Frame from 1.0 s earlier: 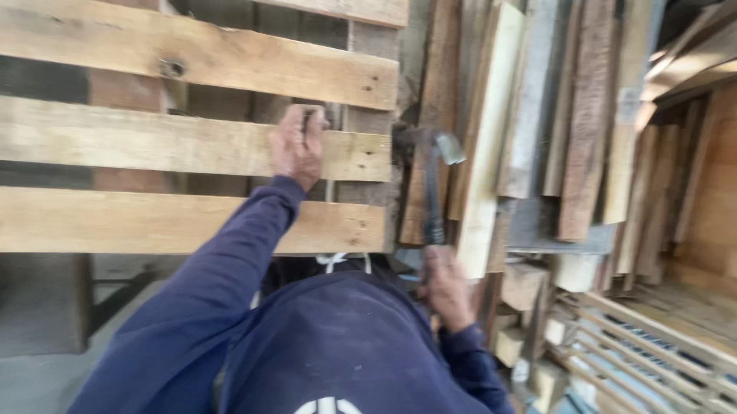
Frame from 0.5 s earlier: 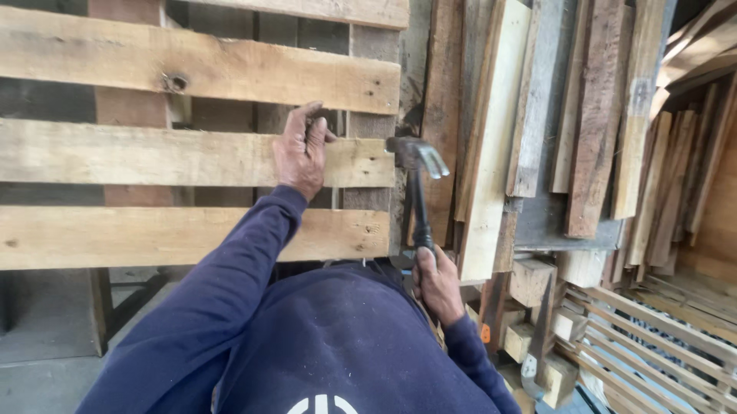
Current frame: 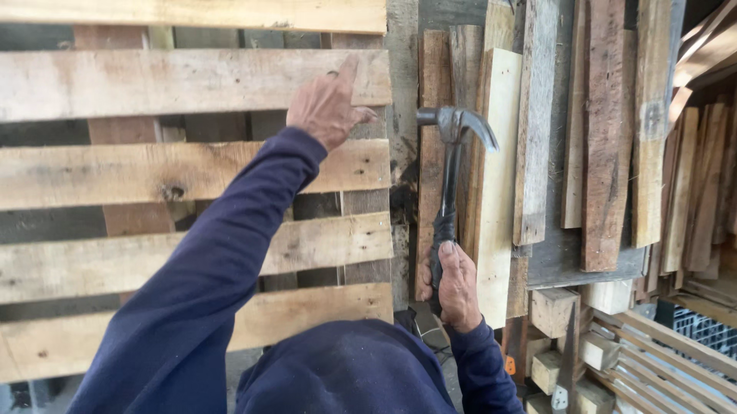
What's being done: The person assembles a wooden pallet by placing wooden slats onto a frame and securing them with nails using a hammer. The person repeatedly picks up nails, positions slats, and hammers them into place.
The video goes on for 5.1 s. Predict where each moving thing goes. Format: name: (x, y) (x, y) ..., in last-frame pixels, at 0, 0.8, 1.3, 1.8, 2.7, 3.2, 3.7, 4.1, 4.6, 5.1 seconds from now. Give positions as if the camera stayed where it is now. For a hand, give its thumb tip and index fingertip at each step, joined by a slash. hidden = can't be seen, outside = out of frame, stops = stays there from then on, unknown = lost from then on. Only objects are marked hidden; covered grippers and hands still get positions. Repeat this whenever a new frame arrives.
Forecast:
claw hammer with black handle: (449, 190) (428, 164) (425, 162) (412, 170) (414, 174) (414, 168) (415, 168) (414, 173) (445, 129) (416, 125)
bunch of nails: hidden hidden hidden hidden (338, 128) (343, 117) (333, 99) (352, 57) hidden hidden
pale pinkish wooden slat: (190, 82) (231, 71) (225, 77) (206, 84) (191, 92) stops
single steel nail: hidden hidden hidden hidden hidden hidden hidden (384, 50) (379, 62) (377, 68)
left hand: (374, 117)/(348, 62) (372, 113)/(352, 52) (372, 117)/(350, 47) (366, 123)/(349, 57) (335, 96)/(348, 94) (339, 92)/(343, 96) (331, 68)/(342, 78) (378, 61)/(378, 61) (380, 68)/(381, 62) (377, 73)/(379, 69)
right hand: (447, 244)/(429, 255) (426, 206)/(403, 225) (421, 208)/(403, 225) (403, 216)/(402, 225) (404, 219)/(404, 233) (404, 216)/(404, 229) (404, 214)/(403, 227) (403, 217)/(403, 218) (432, 189)/(427, 193) (421, 180)/(419, 195)

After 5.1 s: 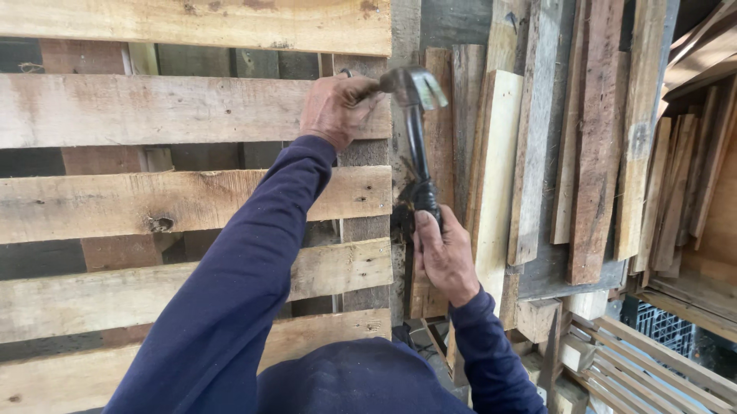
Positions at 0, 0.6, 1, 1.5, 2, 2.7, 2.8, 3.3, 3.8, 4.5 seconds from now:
claw hammer with black handle: (419, 159) (447, 165) (675, 269) (663, 249) (418, 161) (419, 112) (431, 122) (439, 119) (618, 152) (677, 204)
bunch of nails: hidden hidden (305, 79) (300, 81) (302, 64) hidden hidden hidden hidden hidden
single steel nail: hidden hidden hidden hidden hidden (348, 36) (360, 32) (373, 39) stops
left hand: (379, 96)/(380, 91) (307, 51)/(313, 53) (307, 58)/(305, 44) (312, 54)/(313, 52) (311, 54)/(308, 33) (352, 22)/(348, 20) (363, 27)/(360, 20) (375, 43)/(374, 32) (337, 14)/(337, 10) (287, 4)/outside
right hand: (423, 218)/(419, 229) (444, 211)/(437, 214) (558, 249)/(523, 210) (516, 244)/(498, 210) (419, 202)/(417, 216) (424, 169)/(420, 182) (427, 177)/(423, 186) (433, 175)/(428, 185) (530, 207)/(511, 169) (541, 187)/(510, 141)

